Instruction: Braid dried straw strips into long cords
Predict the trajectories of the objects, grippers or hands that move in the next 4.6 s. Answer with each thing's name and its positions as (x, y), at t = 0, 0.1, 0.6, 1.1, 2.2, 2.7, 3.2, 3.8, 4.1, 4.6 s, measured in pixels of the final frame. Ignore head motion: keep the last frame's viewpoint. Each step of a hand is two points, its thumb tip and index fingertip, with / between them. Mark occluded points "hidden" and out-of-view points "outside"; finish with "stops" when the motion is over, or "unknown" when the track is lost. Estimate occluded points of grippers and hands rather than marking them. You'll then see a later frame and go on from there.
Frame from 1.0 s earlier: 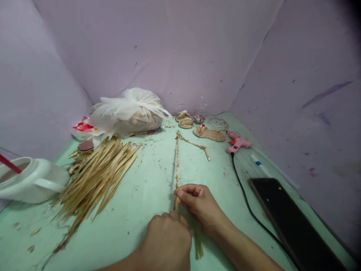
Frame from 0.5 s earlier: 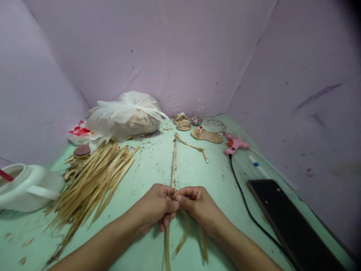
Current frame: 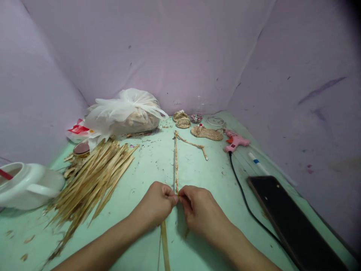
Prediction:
left hand: (177, 200)/(174, 206) (179, 201)/(173, 207) (182, 201)/(174, 209) (184, 202)/(180, 208) (170, 213)/(169, 217) (177, 211)/(172, 220) (176, 203)/(176, 209) (172, 204)/(172, 210) (176, 204)/(175, 214) (177, 205)/(176, 209)
right hand: (184, 199)/(180, 204) (186, 200)/(182, 204) (189, 211)/(187, 214) (180, 227)/(180, 230) (173, 197)/(178, 203) (173, 198)/(177, 201) (176, 203)/(177, 203) (185, 209)/(184, 215) (186, 213)/(182, 219) (177, 221)/(171, 229)

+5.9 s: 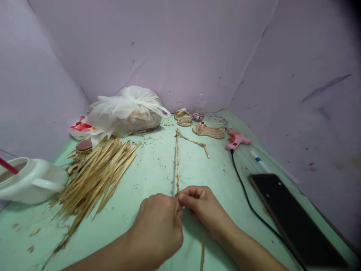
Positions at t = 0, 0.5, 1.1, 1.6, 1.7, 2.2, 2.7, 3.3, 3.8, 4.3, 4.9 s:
braided straw cord: (178, 175) (178, 176) (180, 179) (182, 185) (181, 186) (179, 186) (178, 180) (179, 179) stops
left hand: (180, 211)/(176, 223) (180, 196)/(182, 191) (179, 207)/(181, 210) (182, 206)/(179, 211) (182, 206)/(178, 212) (181, 208)/(180, 208) (177, 209)/(177, 212) (192, 229)/(190, 231) (178, 198)/(186, 213) (186, 197)/(183, 210) (187, 204)/(182, 209)
right hand: (177, 197)/(178, 202) (179, 200)/(183, 204) (187, 202)/(185, 206) (187, 207)/(186, 212) (186, 210)/(185, 215) (184, 212)/(185, 217) (179, 203)/(181, 208) (180, 203)/(184, 206) (179, 200)/(182, 208) (182, 200)/(185, 205) (184, 205)/(185, 205)

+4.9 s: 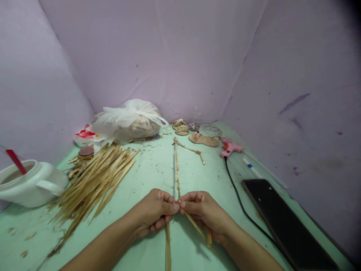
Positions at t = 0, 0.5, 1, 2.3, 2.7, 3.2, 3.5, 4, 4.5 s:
left hand: (182, 206)/(177, 212) (177, 212)/(179, 218) (180, 211)/(177, 217) (173, 209)/(172, 220) (179, 217)/(175, 232) (180, 209)/(177, 217) (182, 211)/(182, 211) (175, 209)/(173, 216) (174, 213)/(176, 219)
right hand: (179, 206)/(181, 207) (187, 209)/(183, 215) (180, 230)/(176, 227) (177, 206)/(176, 212) (177, 205)/(176, 211) (176, 204)/(178, 210) (175, 202)/(178, 213) (181, 210)/(176, 214) (183, 215)/(183, 225)

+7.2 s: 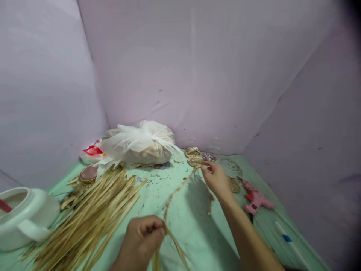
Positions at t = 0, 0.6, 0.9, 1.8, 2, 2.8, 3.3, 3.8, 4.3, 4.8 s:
braided straw cord: (171, 197) (175, 175) (167, 186) (179, 193) (177, 191) (170, 205) (172, 192) (176, 196) (172, 191) (173, 192)
left hand: (167, 233)/(162, 244) (168, 188)/(168, 194) (178, 214)/(175, 213) (162, 182)/(160, 187) (162, 183)/(159, 188) (163, 188)/(162, 194) (164, 194)/(165, 194) (174, 193)/(173, 202) (171, 189)/(170, 194) (177, 188)/(172, 192)
right hand: (200, 167)/(198, 164) (181, 177)/(180, 180) (170, 185)/(172, 195) (171, 211)/(171, 209) (170, 206)/(172, 202) (173, 211)/(172, 208) (178, 195)/(180, 196) (176, 202)/(180, 202) (175, 191)/(173, 188) (176, 194)/(175, 196)

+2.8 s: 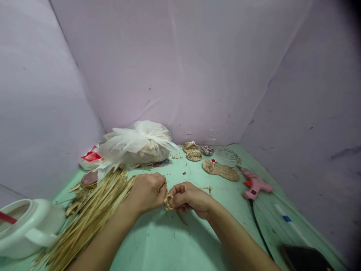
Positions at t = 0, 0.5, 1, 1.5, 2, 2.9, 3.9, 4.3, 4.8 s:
braided straw cord: (169, 200) (171, 187) (173, 190) (170, 186) (171, 187) (183, 183) (184, 176) (182, 192) (182, 183)
left hand: (161, 184)/(161, 190) (163, 190)/(164, 190) (171, 188)/(172, 196) (169, 184)/(168, 189) (174, 183)/(170, 187) (187, 170)/(186, 172) (185, 175)/(184, 176) stops
right hand: (171, 205)/(171, 202) (176, 189)/(179, 190) (174, 197)/(178, 196) (173, 186)/(171, 184) (175, 188)/(173, 191) (190, 166)/(189, 169) (189, 164)/(188, 166) (186, 165)/(188, 166) (189, 173)/(190, 176)

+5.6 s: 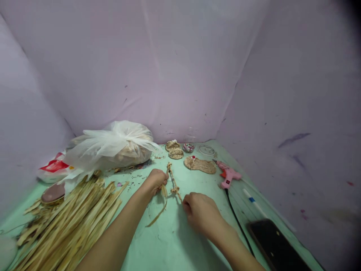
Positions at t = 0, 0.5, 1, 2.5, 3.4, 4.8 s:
braided straw cord: (174, 187) (174, 195) (174, 199) (179, 191) (176, 193) (169, 169)
left hand: (169, 178)/(167, 178) (168, 177)/(168, 180) (171, 194)/(175, 185) (171, 175)/(165, 176) (167, 179)/(167, 180) (166, 172)/(167, 174)
right hand: (191, 208)/(187, 211) (188, 222)/(186, 231) (188, 210)/(185, 213) (191, 166)/(185, 162) (169, 170)/(171, 166) (171, 173)/(168, 172)

